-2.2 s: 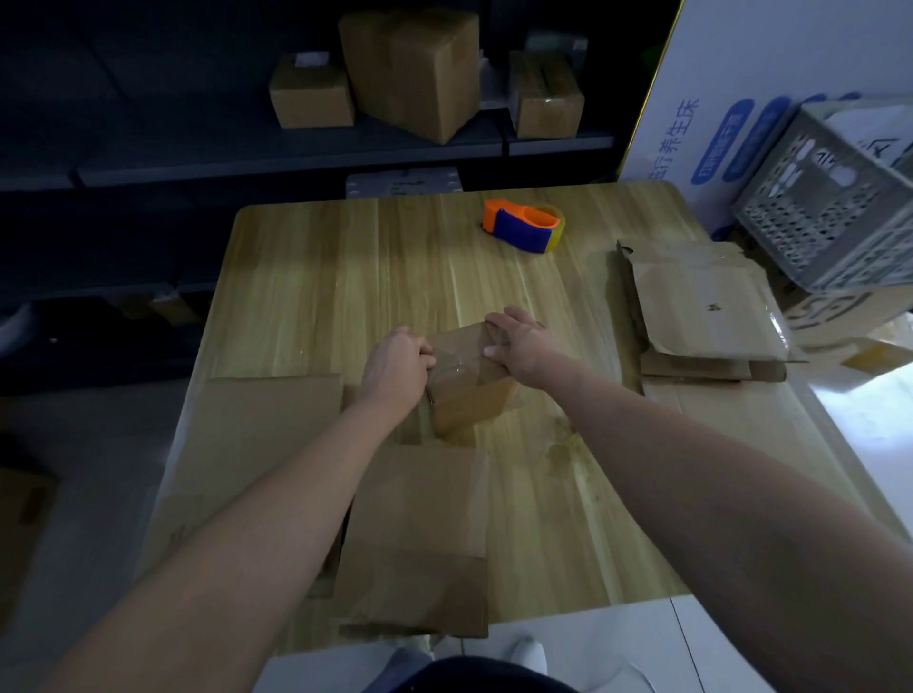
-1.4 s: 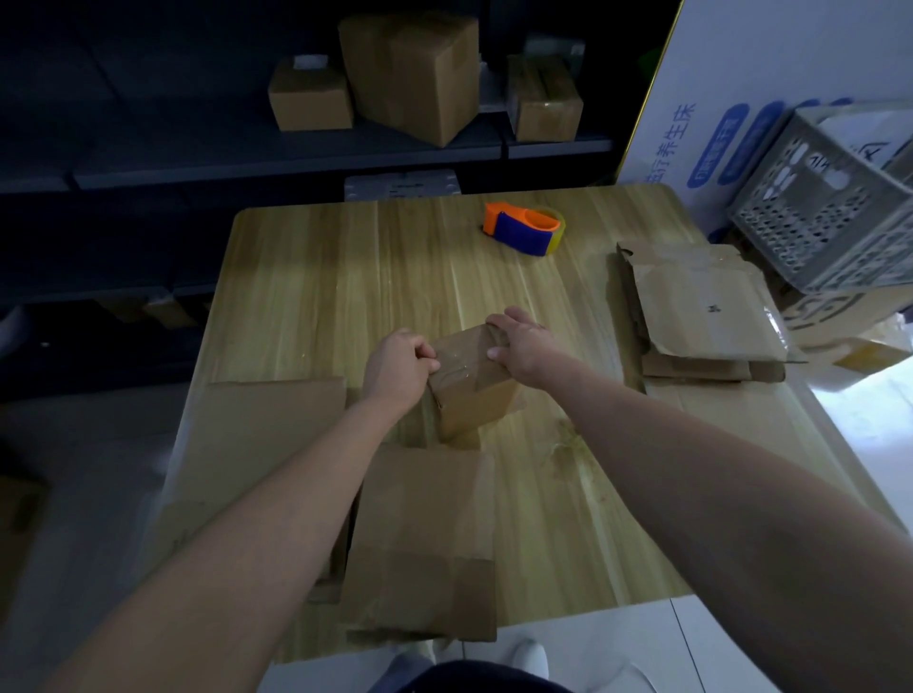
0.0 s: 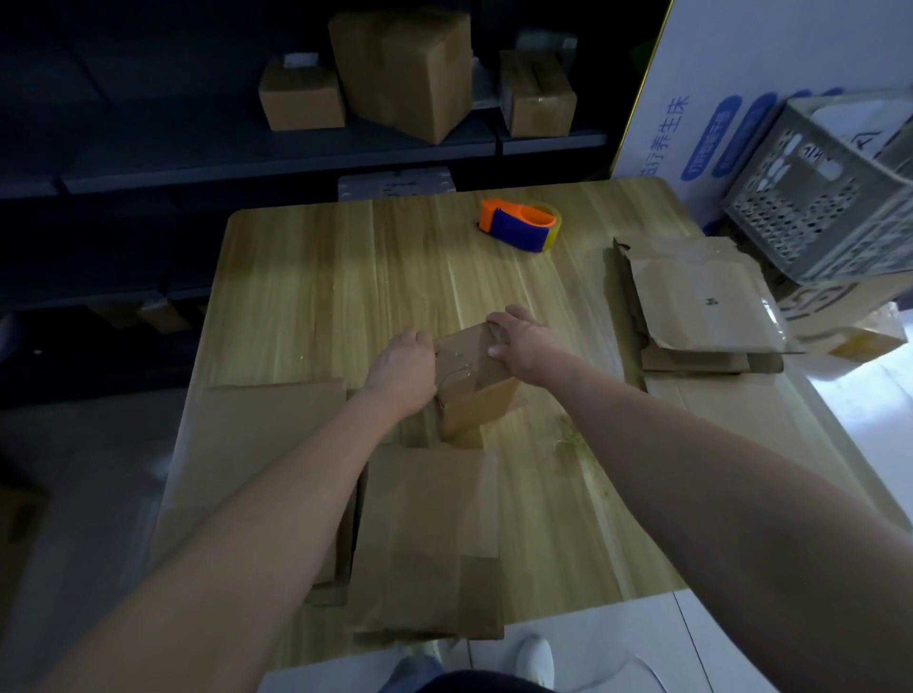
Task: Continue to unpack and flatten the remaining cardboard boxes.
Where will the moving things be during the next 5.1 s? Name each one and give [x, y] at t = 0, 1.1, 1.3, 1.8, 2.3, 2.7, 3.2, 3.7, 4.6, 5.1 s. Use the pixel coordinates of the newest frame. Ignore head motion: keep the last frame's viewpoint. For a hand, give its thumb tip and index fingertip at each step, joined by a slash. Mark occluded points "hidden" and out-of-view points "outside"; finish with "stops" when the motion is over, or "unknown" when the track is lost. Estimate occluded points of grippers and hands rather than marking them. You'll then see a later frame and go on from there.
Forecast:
small brown cardboard box: [475, 379] [470, 328] [463, 313] [470, 375] [484, 371] stops
left hand: [419, 362]/[428, 354] [404, 297]/[420, 329] [389, 329]/[421, 355] [431, 371]/[434, 360] [454, 366]/[453, 363] [457, 358]/[457, 357] [457, 360]/[458, 355] [437, 362]/[448, 370] [460, 384]/[455, 377] [457, 389]/[460, 399]
right hand: [492, 345]/[488, 314] [533, 273]/[550, 272] [512, 300]/[517, 305] [498, 339]/[499, 342] [489, 361]/[507, 339] [493, 357]/[510, 339] [495, 356]/[511, 338] [493, 355]/[518, 349] [490, 356]/[514, 354] [490, 355]/[514, 357]

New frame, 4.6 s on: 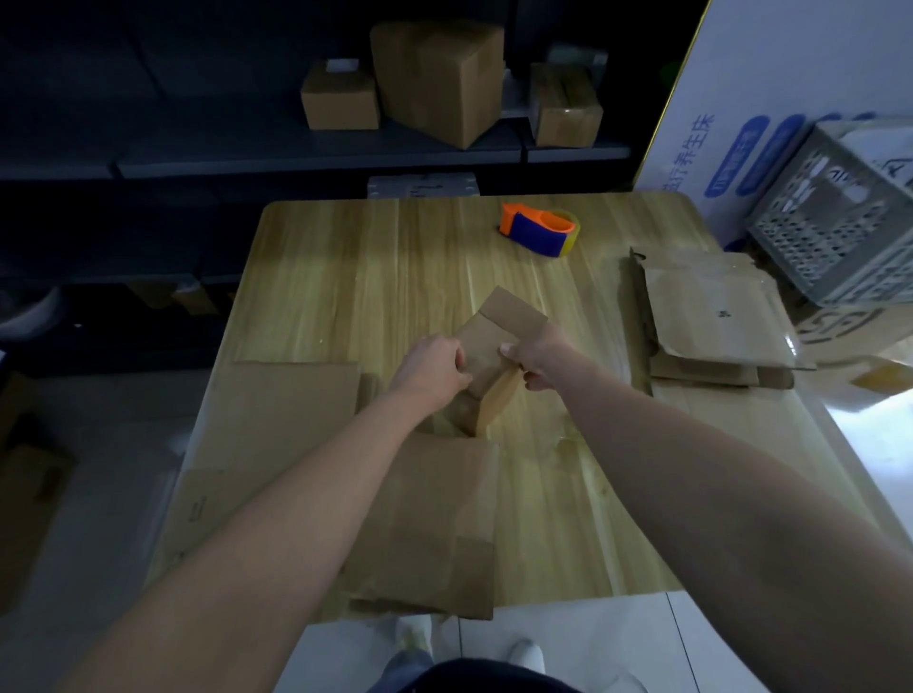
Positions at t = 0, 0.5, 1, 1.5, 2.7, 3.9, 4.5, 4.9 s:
strip of clear packing tape: hidden hidden hidden hidden hidden hidden [454, 373] [428, 392]
left hand: [468, 372]/[463, 364] [464, 376]/[466, 384] [472, 373]/[466, 370] [495, 362]/[470, 367] [476, 357]/[483, 362] [477, 347]/[480, 359] [437, 338]/[449, 349] [397, 368]/[404, 369]
right hand: [499, 348]/[522, 349] [499, 347]/[521, 352] [499, 347]/[521, 353] [498, 349]/[519, 356] [495, 352]/[516, 362] [498, 348]/[516, 358] [496, 344]/[516, 353] [507, 344]/[551, 319]

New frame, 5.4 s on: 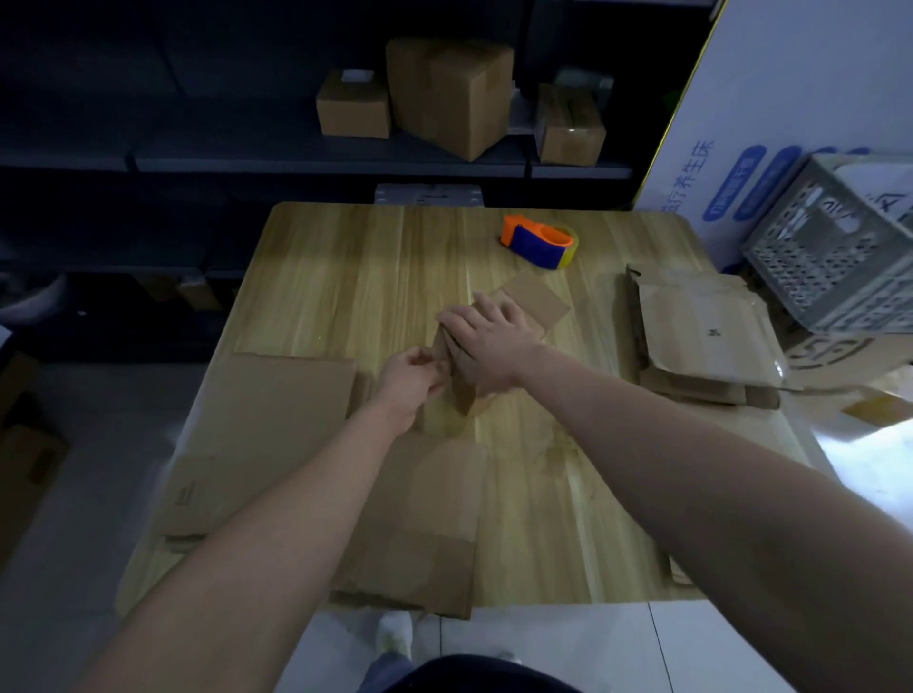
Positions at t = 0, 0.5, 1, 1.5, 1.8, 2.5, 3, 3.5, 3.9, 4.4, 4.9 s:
small brown cardboard box: [494, 343] [495, 316] [556, 313] [687, 269] [683, 301] [581, 302] [513, 331] [424, 369] [428, 338] [433, 335] [439, 325]
strip of clear packing tape: [438, 372] [414, 302] [405, 299] [578, 395] [590, 424] [566, 422] [585, 489] stops
left hand: [444, 367]/[440, 364] [387, 297]/[387, 294] [346, 312]/[342, 314] [585, 386]/[581, 374] [607, 470]/[592, 431] [555, 425]/[547, 409] [503, 328]/[468, 326] [422, 346]/[374, 339] [407, 356]/[397, 328] [423, 330]/[377, 311] [397, 312]/[408, 311]
right hand: [467, 379]/[441, 306] [522, 356]/[533, 278] [577, 364]/[611, 302] [679, 320]/[751, 282] [687, 353]/[751, 307] [592, 351]/[637, 294] [523, 369]/[562, 311] [437, 379]/[464, 345] [450, 361]/[469, 319] [462, 304]/[464, 309] [442, 328]/[504, 288]

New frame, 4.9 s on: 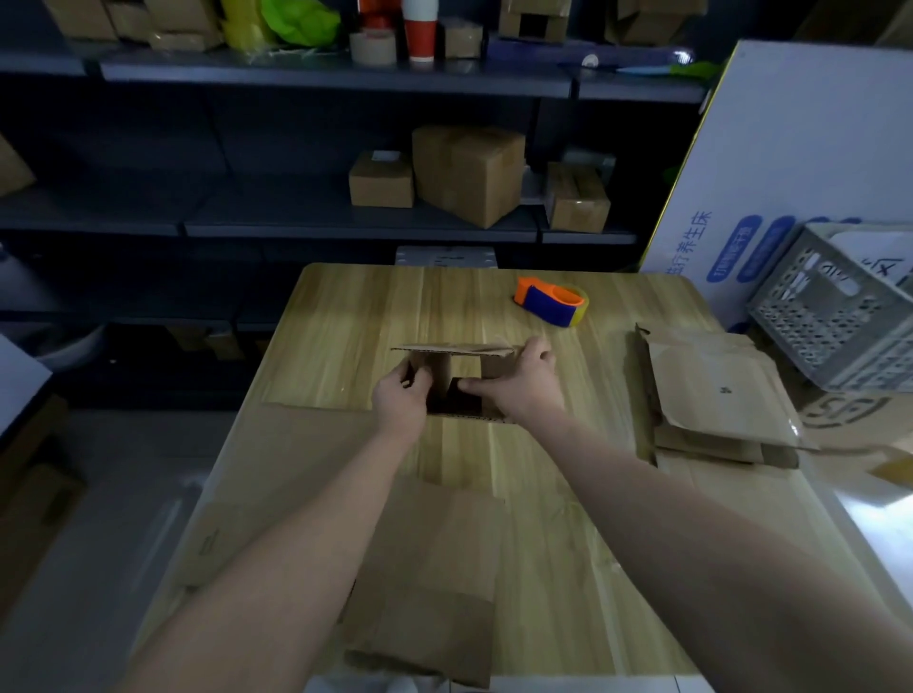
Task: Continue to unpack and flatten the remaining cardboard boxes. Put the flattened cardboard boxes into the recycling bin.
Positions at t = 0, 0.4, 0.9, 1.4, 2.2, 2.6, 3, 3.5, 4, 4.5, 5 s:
small brown cardboard box: [461, 380] [451, 385] [475, 431] [473, 485] [489, 482] [457, 518] [430, 564] [433, 563] [424, 538] stops
plain flattened cardboard box: [750, 514] [750, 514] [750, 514] [750, 514] [750, 514] [750, 514] [750, 514] [750, 514] [750, 514] [768, 565] [758, 570]
left hand: [422, 367]/[432, 366] [383, 353]/[388, 357] [403, 366]/[422, 374] [438, 467]/[415, 457] [417, 467]/[429, 456] [422, 518]/[395, 488] [399, 555]/[380, 511] [392, 557]/[377, 517] [452, 491]/[451, 469] [735, 553]/[692, 535] [732, 555]/[706, 553]
right hand: [464, 383]/[522, 346] [497, 391]/[489, 381] [503, 406]/[539, 406] [506, 463]/[517, 472] [537, 449]/[537, 454] [487, 530]/[496, 523] [466, 567]/[473, 565] [462, 569]/[513, 547] [513, 537]/[551, 537] [833, 562]/[848, 566] [814, 577]/[823, 588]

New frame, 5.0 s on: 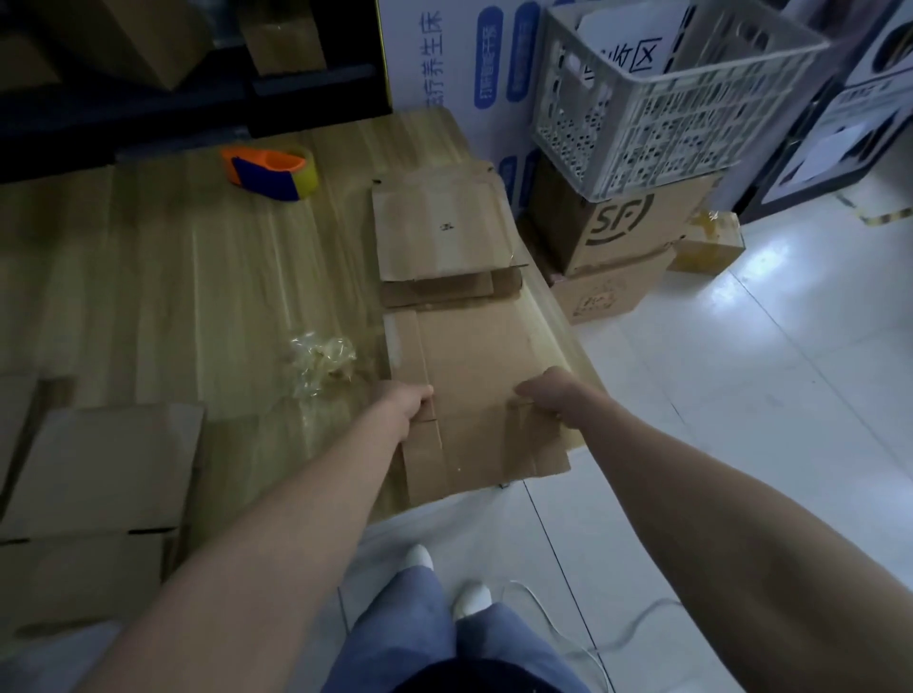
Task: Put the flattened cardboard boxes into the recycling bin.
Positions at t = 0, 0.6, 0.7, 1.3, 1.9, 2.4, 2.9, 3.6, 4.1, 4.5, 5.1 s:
plain flattened cardboard box: [472, 397] [440, 282] [425, 269] [394, 264] [393, 236] [447, 170] [606, 68] outside [634, 10] [658, 19] [696, 12]
flattened cardboard box with black mark: [445, 231] [445, 231] [445, 231] [468, 202] [487, 173] [589, 106] outside outside outside [726, 8] [727, 9]
left hand: [438, 393]/[426, 397] [391, 254]/[360, 263] [373, 243]/[344, 253] [353, 247]/[332, 262] [341, 211]/[335, 242] [394, 133]/[382, 159] [568, 39]/[546, 66] outside outside/[574, 11] [641, 16]/[627, 33] [681, 9]/[651, 42]
right hand: [510, 388]/[526, 394] [513, 235]/[531, 257] [508, 224]/[525, 246] [459, 222]/[500, 230] [501, 184]/[508, 187] [628, 113]/[637, 126] outside/[823, 9] outside outside outside outside

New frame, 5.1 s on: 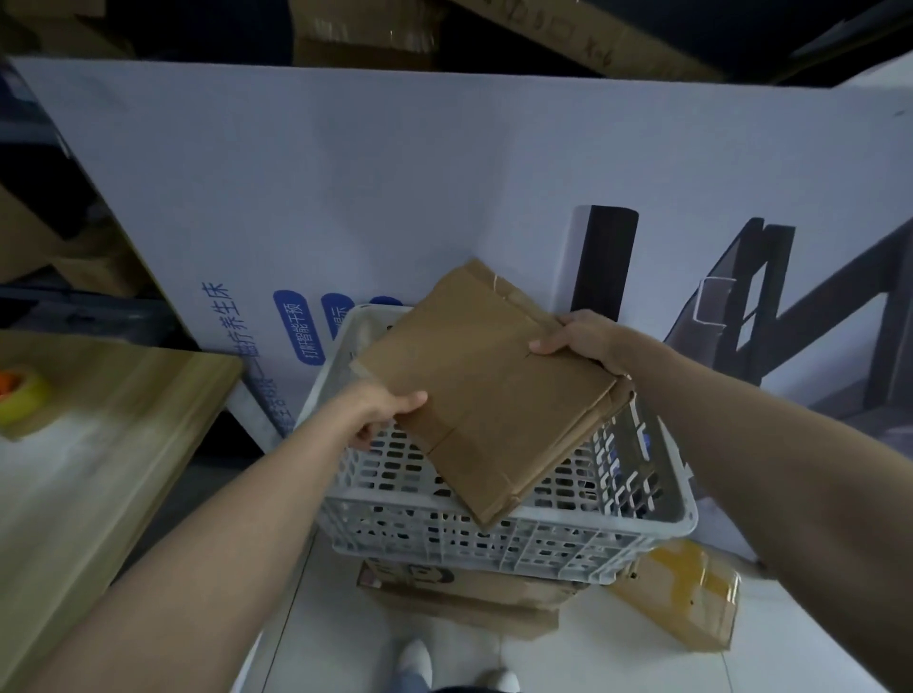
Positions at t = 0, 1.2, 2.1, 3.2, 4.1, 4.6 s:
plain flattened cardboard box: [482, 389] [476, 452] [472, 457] [388, 448] [388, 448] hidden
flattened cardboard box with black mark: [514, 407] [482, 461] [477, 470] [273, 464] hidden hidden
left hand: [425, 390]/[386, 413] [416, 436]/[410, 444] [421, 438]/[401, 432] [183, 326]/[188, 308] outside outside
right hand: [528, 352]/[531, 343] [509, 443]/[537, 448] [517, 447]/[529, 455] [229, 323]/[251, 298] outside outside

